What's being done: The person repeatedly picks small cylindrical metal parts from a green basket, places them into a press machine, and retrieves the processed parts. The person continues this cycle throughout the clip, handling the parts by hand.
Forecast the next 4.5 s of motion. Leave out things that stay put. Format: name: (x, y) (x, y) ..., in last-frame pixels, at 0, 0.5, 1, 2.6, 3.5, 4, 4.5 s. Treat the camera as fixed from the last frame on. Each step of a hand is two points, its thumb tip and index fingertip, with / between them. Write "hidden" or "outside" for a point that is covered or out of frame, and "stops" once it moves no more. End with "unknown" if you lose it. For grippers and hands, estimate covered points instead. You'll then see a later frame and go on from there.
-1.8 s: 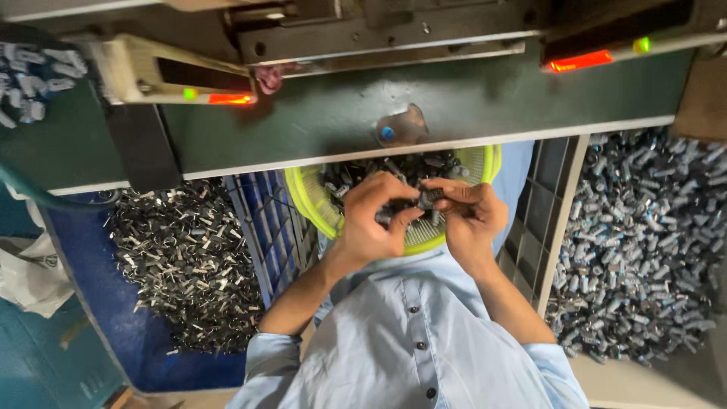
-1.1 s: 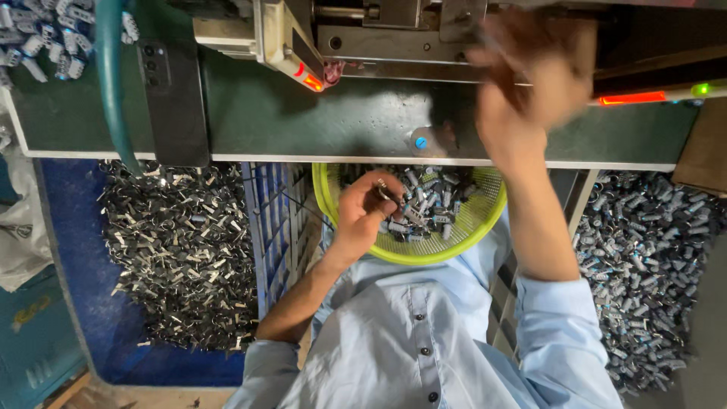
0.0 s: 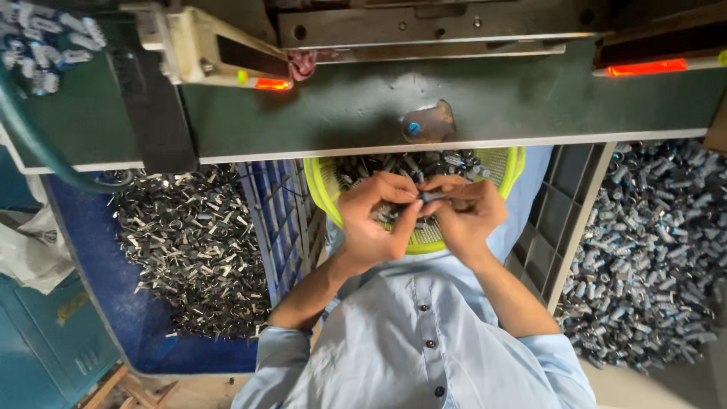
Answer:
small grey cylindrical part: (432, 197) (482, 91) hidden hidden hidden hidden hidden
small grey cylindrical part: hidden hidden hidden hidden (428, 200) (481, 103) hidden
left hand: (416, 205)/(403, 199) (384, 214)/(388, 211) (410, 205)/(407, 197) (376, 204)/(389, 216) (413, 207)/(411, 197) (392, 249)/(394, 239) (429, 201)/(419, 193)
right hand: (432, 194)/(459, 188) (477, 100)/(504, 90) unknown

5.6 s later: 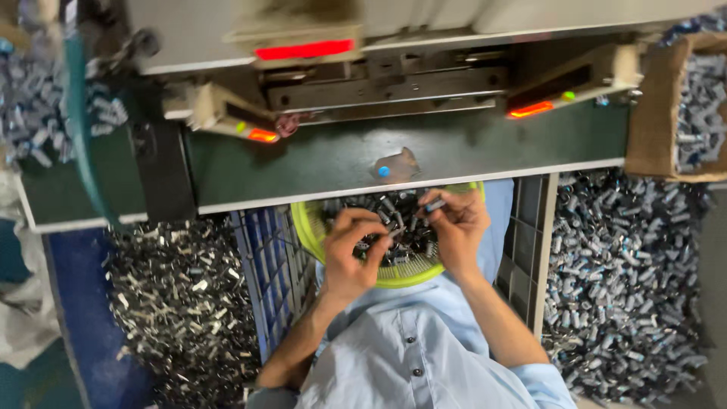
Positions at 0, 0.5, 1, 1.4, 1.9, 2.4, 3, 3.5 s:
small grey cylindrical part: (434, 206) (396, 57) hidden hidden hidden hidden hidden hidden
small grey cylindrical part: hidden hidden (399, 233) (415, 232) (426, 114) hidden hidden hidden
left hand: (381, 236)/(381, 231) (357, 237)/(368, 245) (382, 242)/(376, 233) (399, 243)/(395, 235) (388, 247)/(384, 235) (415, 218)/(411, 219) (410, 226)/(411, 217) (407, 248)/(404, 237)
right hand: (429, 209)/(445, 199) (416, 64)/(398, 56) (404, 232)/(404, 224) (419, 229)/(438, 221) (429, 122)/(436, 115) (424, 125)/(405, 106) (450, 247)/(448, 248) (423, 249)/(430, 236)

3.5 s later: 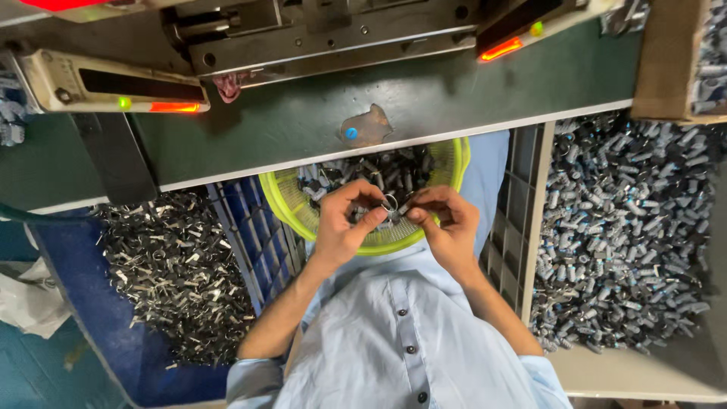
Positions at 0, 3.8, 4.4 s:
left hand: (389, 211)/(385, 200) (378, 218)/(367, 189) (367, 223)/(353, 201)
right hand: (409, 211)/(416, 196) (378, 16)/(351, 2) (381, 212)/(387, 203)

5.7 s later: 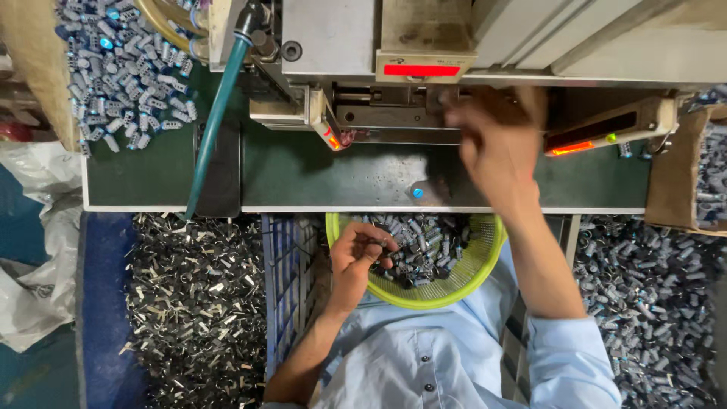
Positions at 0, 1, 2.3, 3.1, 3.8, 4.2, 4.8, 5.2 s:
small grey cylindrical part: hidden hidden hidden hidden (442, 264) (451, 238) (402, 263) (641, 215)
left hand: (379, 243)/(379, 240) (375, 265)/(378, 266) (401, 230)/(399, 231) (409, 237)/(408, 238) (435, 267)/(430, 257) (404, 262)/(400, 256) (387, 268)/(391, 252) (399, 264)/(397, 255)
right hand: (471, 130)/(455, 121) (441, 239)/(457, 230) (432, 258)/(432, 247) (438, 256)/(442, 234) (448, 265)/(457, 265) (451, 232)/(460, 225) (391, 269)/(406, 256) (651, 208)/(653, 218)

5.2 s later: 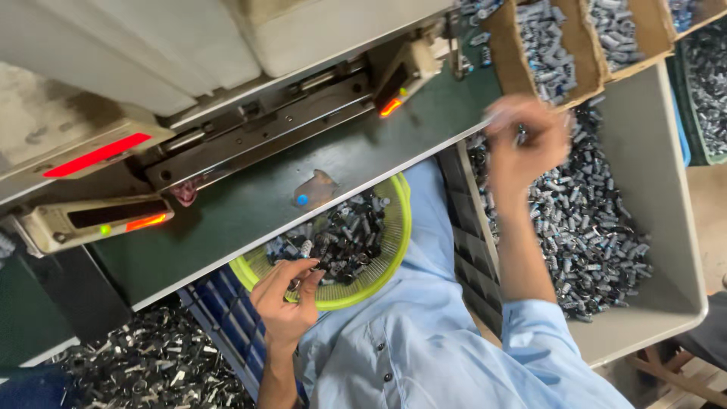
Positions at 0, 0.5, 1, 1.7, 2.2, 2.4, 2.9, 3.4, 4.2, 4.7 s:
small grey cylindrical part: hidden (339, 252) (341, 236) (355, 171) (255, 103) hidden hidden hidden hidden hidden
small grey cylindrical part: hidden hidden hidden hidden hidden hidden (340, 249) (356, 215) hidden hidden
left hand: (318, 268)/(311, 261) (325, 261)/(311, 251) (325, 265)/(327, 249) (330, 251)/(332, 244) (322, 277)/(327, 267) (311, 272)/(322, 267) (328, 255)/(321, 244) (296, 274)/(296, 264) (277, 284)/(311, 274) (334, 258)/(327, 248)
right hand: (497, 108)/(501, 118) (341, 254)/(340, 244) (346, 240)/(356, 223) (357, 167)/(376, 159) (280, 91)/(259, 98) (326, 177)/(317, 181) (354, 239)/(352, 234) (354, 210)/(360, 200) (332, 139)/(312, 144) (361, 243)/(367, 231)

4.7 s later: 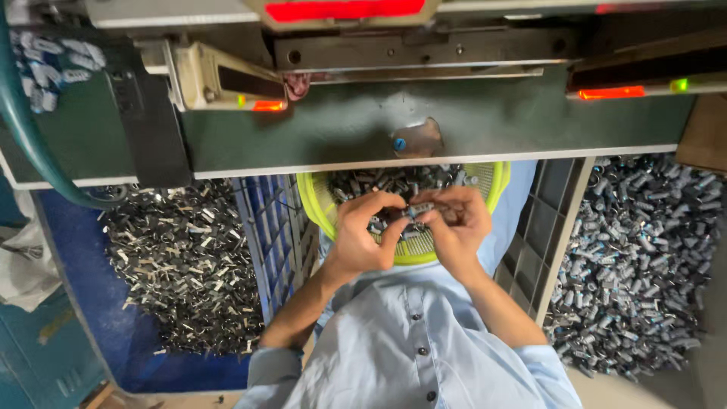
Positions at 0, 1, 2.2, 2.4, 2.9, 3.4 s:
small grey cylindrical part: hidden hidden (435, 217) (441, 201) (474, 66) hidden
left hand: (404, 217)/(402, 205) (415, 198)/(412, 197) (424, 219)/(421, 214) (417, 234)/(412, 230) (371, 215)/(381, 220) (363, 214)/(370, 221)
right hand: (428, 211)/(441, 202) (449, 20)/(435, 5) (430, 220)/(450, 211) (441, 196)/(452, 191) (483, 75)/(511, 63) (427, 172)/(425, 161)

